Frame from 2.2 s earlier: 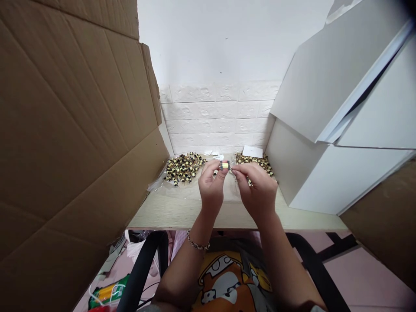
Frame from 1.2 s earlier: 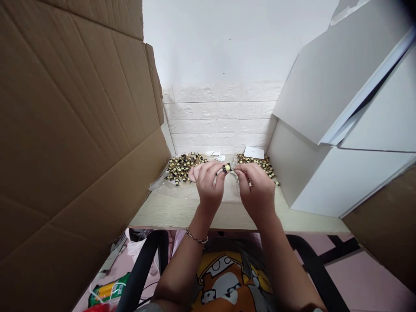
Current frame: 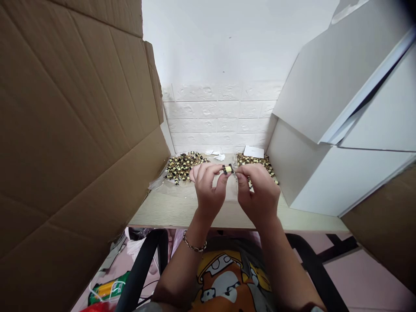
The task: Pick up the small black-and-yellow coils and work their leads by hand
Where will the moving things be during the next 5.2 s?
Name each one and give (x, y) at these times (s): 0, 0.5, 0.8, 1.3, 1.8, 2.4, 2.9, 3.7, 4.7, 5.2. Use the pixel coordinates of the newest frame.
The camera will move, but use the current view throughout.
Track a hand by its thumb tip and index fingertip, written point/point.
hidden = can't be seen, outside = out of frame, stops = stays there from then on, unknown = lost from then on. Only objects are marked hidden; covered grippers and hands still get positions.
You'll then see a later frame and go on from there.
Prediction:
small black-and-yellow coil: (228, 169) (226, 156) (224, 151) (223, 153) (226, 159) (224, 160) (222, 160) (223, 161) (223, 166) (223, 168)
left hand: (226, 172)/(225, 171) (223, 159)/(223, 156) (226, 154)/(223, 153) (225, 156)/(227, 156) (222, 160)/(226, 165) (221, 160)/(229, 164) (220, 162)/(226, 165) (221, 163)/(229, 163) (223, 167)/(226, 165) (222, 169)/(226, 165)
right hand: (241, 175)/(235, 176) (239, 156)/(231, 157) (235, 148)/(229, 151) (232, 150)/(228, 153) (234, 156)/(233, 161) (231, 163)/(230, 165) (229, 163)/(226, 164) (231, 164)/(227, 166) (237, 170)/(232, 174) (236, 170)/(230, 173)

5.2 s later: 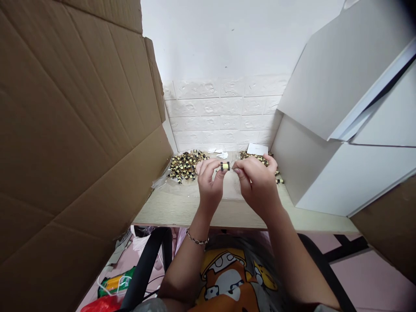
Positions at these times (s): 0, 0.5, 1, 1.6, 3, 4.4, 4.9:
small black-and-yellow coil: (226, 166) (226, 167) (227, 167) (232, 163) (235, 165) (213, 164) (221, 170)
left hand: (225, 167)/(229, 164) (224, 167)/(229, 164) (222, 167)/(226, 164) (228, 167)/(228, 160) (233, 167)/(240, 167) (213, 167)/(214, 160) (219, 170)/(222, 166)

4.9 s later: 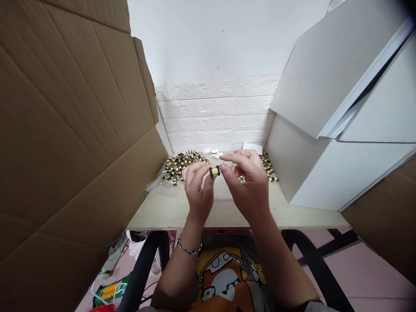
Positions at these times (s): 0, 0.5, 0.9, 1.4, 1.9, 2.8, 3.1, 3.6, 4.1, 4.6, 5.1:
small black-and-yellow coil: (214, 172) (210, 171) (206, 169) (213, 173) (213, 171) (212, 168) (213, 162) (206, 152) (211, 157) (216, 156) (220, 150)
left hand: (213, 172)/(216, 167) (209, 172)/(211, 166) (207, 171)/(209, 166) (214, 175)/(216, 171) (212, 173)/(218, 175) (211, 171)/(213, 171) (213, 165)/(217, 163) (204, 155)/(207, 152) (208, 161)/(211, 155) (212, 161)/(215, 154) (216, 156)/(218, 147)
right hand: (225, 166)/(221, 157) (231, 173)/(228, 174) (242, 157)/(240, 170) (225, 160)/(226, 176) (222, 164)/(221, 178) (212, 162)/(219, 171) (215, 157)/(218, 165) (227, 147)/(226, 150) (217, 155)/(216, 153) (223, 153)/(224, 155) (227, 146)/(226, 147)

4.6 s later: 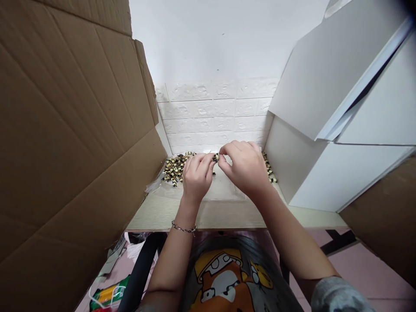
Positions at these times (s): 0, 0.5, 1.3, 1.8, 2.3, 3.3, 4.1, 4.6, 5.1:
small black-and-yellow coil: (216, 158) (220, 152) (219, 154) (220, 159) (222, 162) (218, 160) (216, 161) (217, 161) (213, 171)
left hand: (212, 163)/(215, 155) (216, 157)/(218, 149) (219, 157)/(220, 151) (221, 161)/(225, 159) (224, 164)/(228, 161) (215, 161)/(218, 167) (214, 163)/(218, 165) (215, 162)/(220, 165) (211, 171)/(216, 177)
right hand: (223, 155)/(224, 157) (227, 148)/(226, 149) (232, 153)/(227, 156) (234, 159)/(230, 161) (232, 162)/(229, 164) (227, 163)/(224, 165) (225, 168)/(225, 169) (229, 161)/(228, 164) (227, 168)/(226, 172)

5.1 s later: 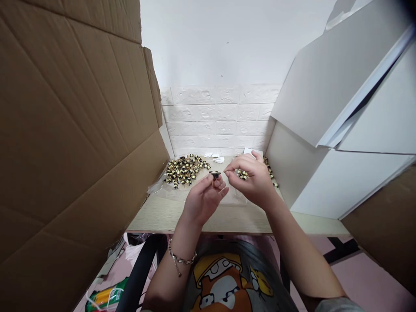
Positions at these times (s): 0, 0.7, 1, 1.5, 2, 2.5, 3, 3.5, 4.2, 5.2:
small black-and-yellow coil: (215, 174) (222, 177) (220, 174) (220, 176) (215, 169) (215, 163) (217, 166) (218, 167) (218, 174) (225, 179)
left hand: (213, 174)/(218, 180) (221, 181)/(225, 178) (221, 179)/(222, 175) (221, 178)/(225, 177) (213, 170)/(219, 174) (213, 165)/(219, 168) (215, 168)/(218, 172) (219, 168)/(223, 167) (217, 176)/(220, 173) (223, 183)/(225, 179)
right hand: (229, 172)/(228, 176) (230, 174)/(230, 178) (232, 175)/(231, 179) (232, 177)/(231, 181) (225, 172)/(225, 177) (229, 168)/(226, 167) (229, 170)/(226, 173) (226, 172)/(224, 173) (230, 176)/(227, 177) (233, 176)/(232, 181)

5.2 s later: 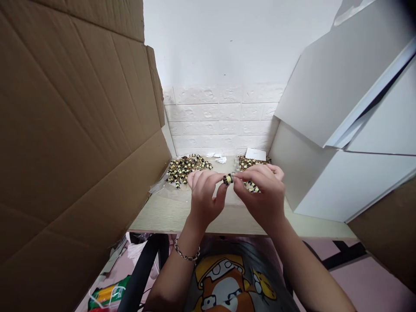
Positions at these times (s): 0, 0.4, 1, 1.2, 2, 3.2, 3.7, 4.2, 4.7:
small black-and-yellow coil: (228, 179) (224, 180) (222, 177) (220, 178) (218, 178) (222, 175) (225, 177) (223, 178) (222, 178)
left hand: (226, 183)/(228, 179) (221, 186)/(221, 178) (217, 181)/(219, 175) (216, 181)/(218, 176) (215, 181)/(217, 178) (221, 177)/(225, 182) (224, 179)/(226, 184) stops
right hand: (237, 177)/(236, 182) (232, 179)/(230, 183) (229, 177)/(228, 180) (229, 180)/(227, 182) (231, 185)/(231, 187) (239, 183)/(241, 185) (234, 182)/(234, 181) (233, 185)/(231, 183) (231, 185)/(229, 183)

